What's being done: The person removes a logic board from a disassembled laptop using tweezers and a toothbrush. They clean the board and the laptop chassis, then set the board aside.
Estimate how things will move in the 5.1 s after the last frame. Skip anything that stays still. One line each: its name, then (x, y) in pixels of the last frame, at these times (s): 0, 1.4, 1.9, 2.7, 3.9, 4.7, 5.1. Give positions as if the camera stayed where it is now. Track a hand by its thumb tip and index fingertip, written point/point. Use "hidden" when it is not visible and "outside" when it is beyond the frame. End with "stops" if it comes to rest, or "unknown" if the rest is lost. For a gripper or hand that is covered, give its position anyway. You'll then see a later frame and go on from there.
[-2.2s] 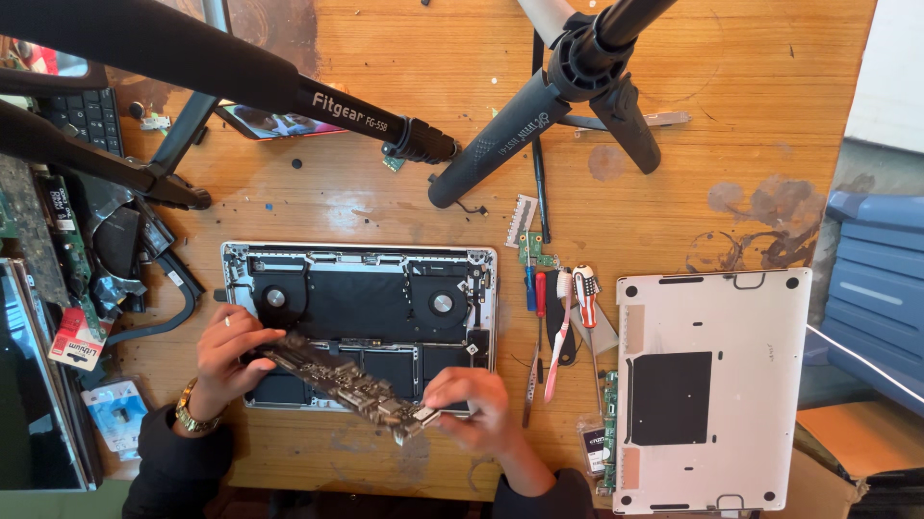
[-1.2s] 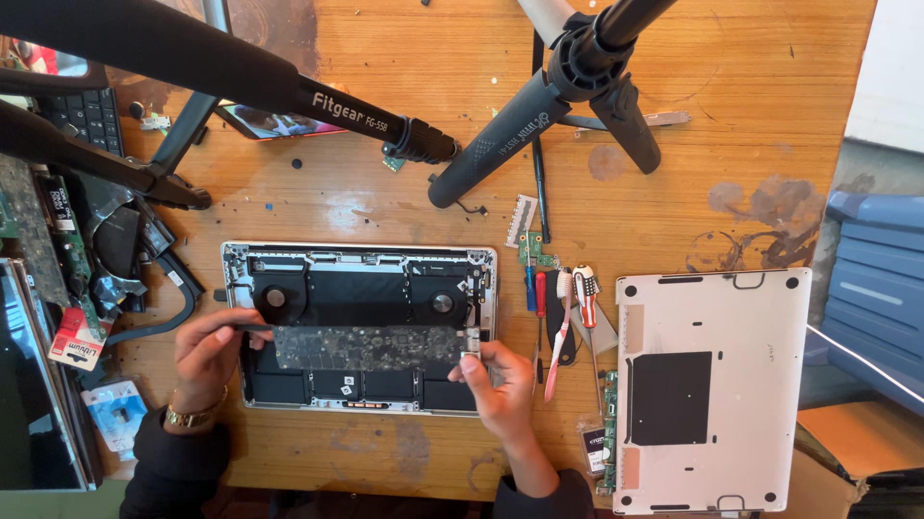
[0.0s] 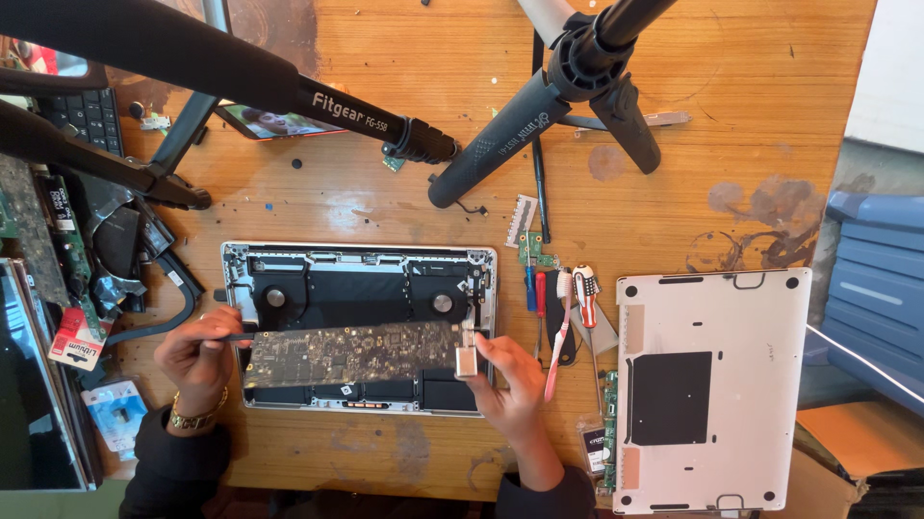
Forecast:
long dark logic board: (361, 353) (375, 350) (407, 328) (411, 316) (412, 320) (414, 314) (419, 309)
small blue screwdriver: (530, 285) (530, 285) (530, 285) (530, 285) (414, 325) (381, 339) (375, 343)
left hand: (215, 344)/(226, 331) (228, 342)/(250, 338) (293, 347)/(289, 333) (300, 335)/(294, 320) (334, 337)/(328, 317) (370, 335)/(376, 300) (365, 338)/(374, 300)
right hand: (461, 370)/(476, 339) (457, 380)/(470, 346) (478, 342)/(501, 308) (576, 387)/(585, 387) (413, 341)/(415, 330) (365, 329)/(389, 334) (358, 339)/(375, 336)

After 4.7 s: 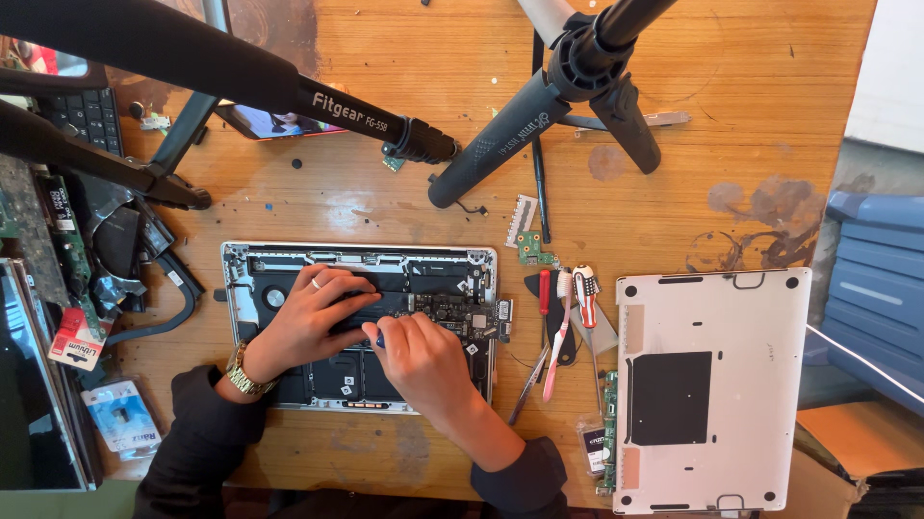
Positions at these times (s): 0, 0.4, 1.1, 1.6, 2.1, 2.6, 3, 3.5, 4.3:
long dark logic board: (414, 313) (419, 308) (423, 311) (423, 311) (414, 317) (414, 323) (457, 306) (451, 300) (460, 293)
small blue screwdriver: (381, 337) (375, 342) (363, 350) (357, 350) (402, 352) (440, 383) (419, 351) hidden hidden
left hand: (370, 334)/(376, 298) (365, 337)/(374, 299) (378, 327)/(378, 324) (379, 331)/(377, 321) (388, 344)/(391, 299) (387, 345)/(393, 304) (431, 328)/(434, 285) (404, 338)/(417, 281) (420, 316)/(427, 307)
right hand: (365, 327)/(389, 333) (359, 337)/(375, 334) (346, 358)/(366, 344) (371, 348)/(357, 338) (407, 379)/(392, 367) (443, 417)/(440, 411) (424, 374)/(427, 359) (428, 327)/(431, 318) (433, 326)/(411, 309)

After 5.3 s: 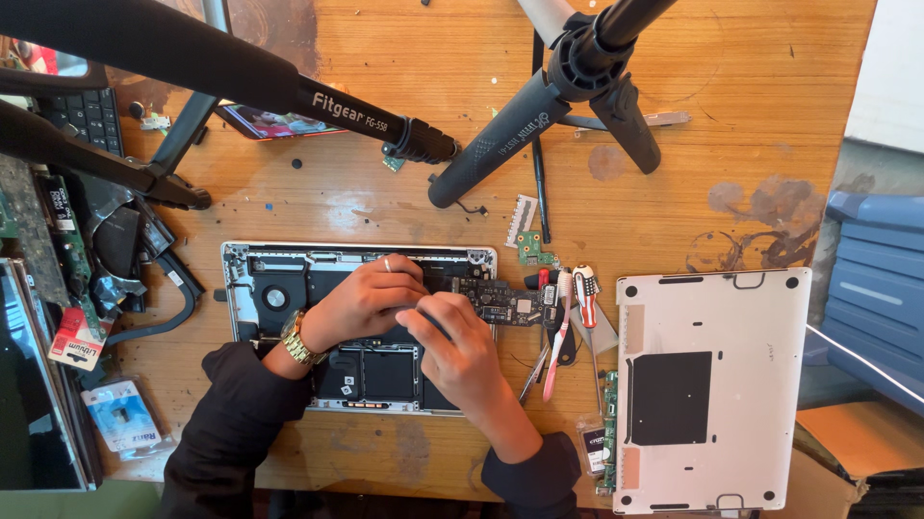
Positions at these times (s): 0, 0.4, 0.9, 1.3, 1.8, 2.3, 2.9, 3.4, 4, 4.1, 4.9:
long dark logic board: (465, 291) (473, 295) (470, 296) (470, 294) (451, 301) (453, 305) (397, 304) (334, 328) (367, 320) (370, 309) (363, 347)
small blue screwdriver: hidden hidden hidden hidden (546, 359) (528, 350) (530, 346) stops
left hand: (417, 311)/(421, 300) (418, 313)/(420, 300) (419, 315)/(422, 301) (419, 308)/(420, 298) (425, 329)/(429, 276) (414, 325)/(434, 281) (335, 321)/(324, 287) (283, 341)/(269, 323) (297, 333)/(271, 295) (287, 327)/(261, 294) (266, 344)/(261, 337)
right hand: (423, 322)/(408, 313) (412, 332)/(399, 306) (418, 319)/(399, 307) (424, 319)/(399, 297) (529, 355)/(544, 337) (515, 344)/(532, 334) (514, 351)/(520, 333) (486, 369)/(487, 339) (456, 352)/(468, 311) (460, 350)/(473, 310) (452, 358)/(463, 344)

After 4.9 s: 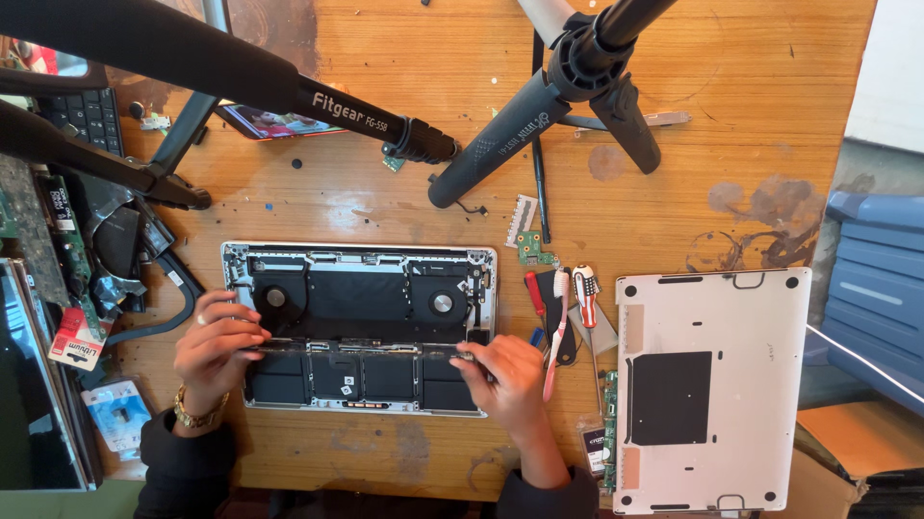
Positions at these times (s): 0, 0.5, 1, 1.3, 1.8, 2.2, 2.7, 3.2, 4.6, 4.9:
long dark logic board: (364, 347) (366, 349) (368, 392) (297, 416) (127, 302) (19, 230) (17, 230) (13, 223) stops
left hand: (266, 344)/(261, 338) (277, 334)/(267, 327) (321, 421)/(310, 358) (265, 437)/(242, 389) (34, 285)/(29, 282) (57, 270)/(10, 264) (66, 273)/(25, 256) (247, 342)/(211, 312) (331, 330)/(336, 316) (389, 294)/(396, 288)
right hand: (452, 359)/(464, 345) (453, 350)/(470, 359) (448, 383)/(457, 401) (461, 404)/(427, 394) (442, 393)/(413, 382) (439, 391)/(415, 381) (429, 394)/(415, 379) (489, 333)/(503, 317) (471, 340)/(492, 319) (478, 334)/(494, 319)

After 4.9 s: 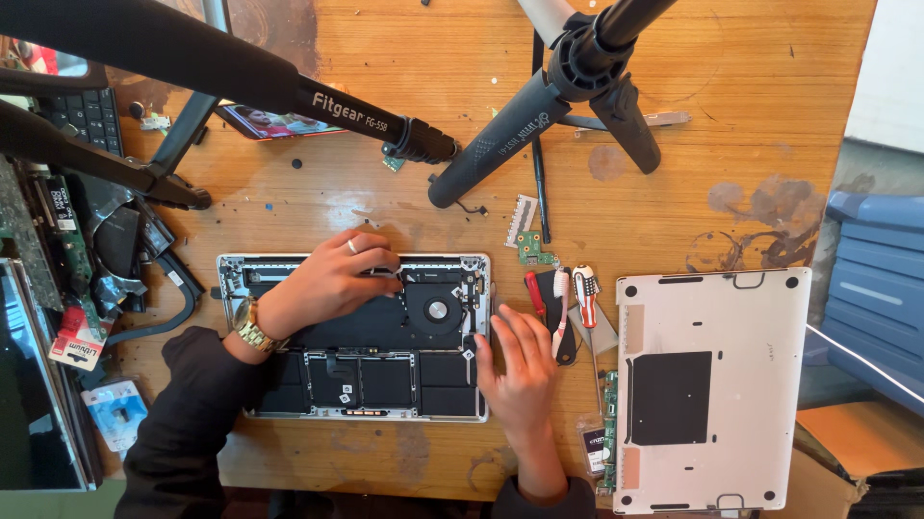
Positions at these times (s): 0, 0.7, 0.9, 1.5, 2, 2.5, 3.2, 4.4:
right hand: (478, 334)/(494, 319) (399, 313)/(412, 297) (395, 305)/(406, 301) (406, 291)/(413, 285) (407, 279)/(416, 282) (409, 274)/(419, 282) (434, 313)/(422, 289) (429, 294)/(426, 283)

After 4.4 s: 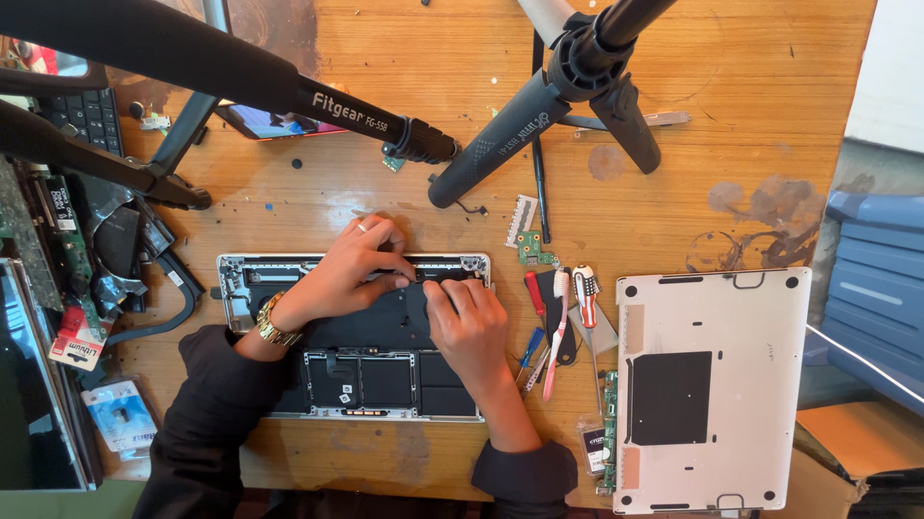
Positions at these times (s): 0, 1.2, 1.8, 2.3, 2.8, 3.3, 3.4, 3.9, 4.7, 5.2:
left hand: (406, 289)/(408, 281) (406, 288)/(408, 281) (405, 289)/(409, 283) (401, 298)/(403, 293) (325, 347)/(333, 328) (232, 346)/(237, 331) (237, 340)/(244, 328) (274, 354)/(280, 340) (310, 376)/(311, 354) (314, 378)/(314, 363)
right hand: (431, 294)/(428, 283) (425, 299)/(418, 278) (425, 305)/(412, 283) (431, 305)/(421, 285) (431, 306)/(426, 289) (357, 372)/(353, 349) (338, 376)/(335, 347) (329, 385)/(326, 361) (351, 381)/(344, 367) (351, 389)/(345, 374)

